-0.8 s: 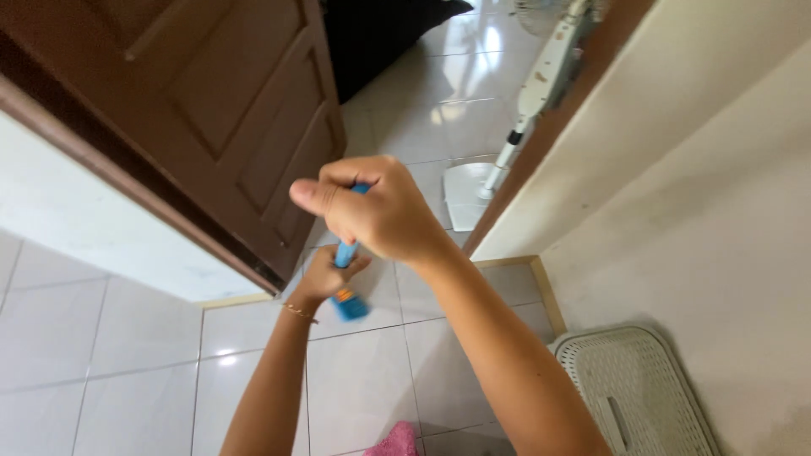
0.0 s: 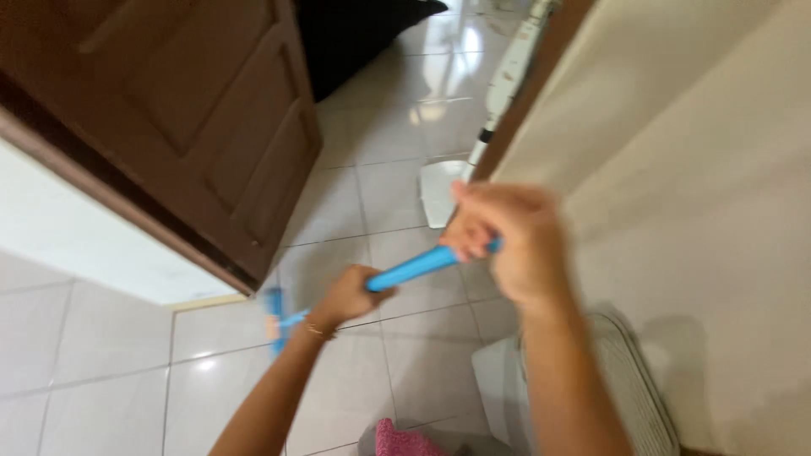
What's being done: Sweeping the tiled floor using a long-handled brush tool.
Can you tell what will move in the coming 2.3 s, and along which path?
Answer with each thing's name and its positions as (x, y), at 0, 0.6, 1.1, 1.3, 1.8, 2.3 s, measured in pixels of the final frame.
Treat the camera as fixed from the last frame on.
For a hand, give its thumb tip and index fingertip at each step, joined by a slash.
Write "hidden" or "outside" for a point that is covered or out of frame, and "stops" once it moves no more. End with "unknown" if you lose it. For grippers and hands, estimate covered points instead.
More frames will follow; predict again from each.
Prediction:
blue long-handled floor brush: (370, 285) (508, 296) (437, 289) (330, 299) (120, 341) (241, 302)
left hand: (396, 292)/(381, 298) (551, 297)/(539, 281) (456, 301)/(439, 303) (357, 310)/(343, 311) (194, 321)/(192, 321) (374, 276)/(362, 254)
right hand: (466, 187)/(488, 238) (423, 299)/(446, 327) (490, 184)/(515, 247) (373, 198)/(394, 238) (182, 274)/(201, 301) (121, 371)/(207, 391)

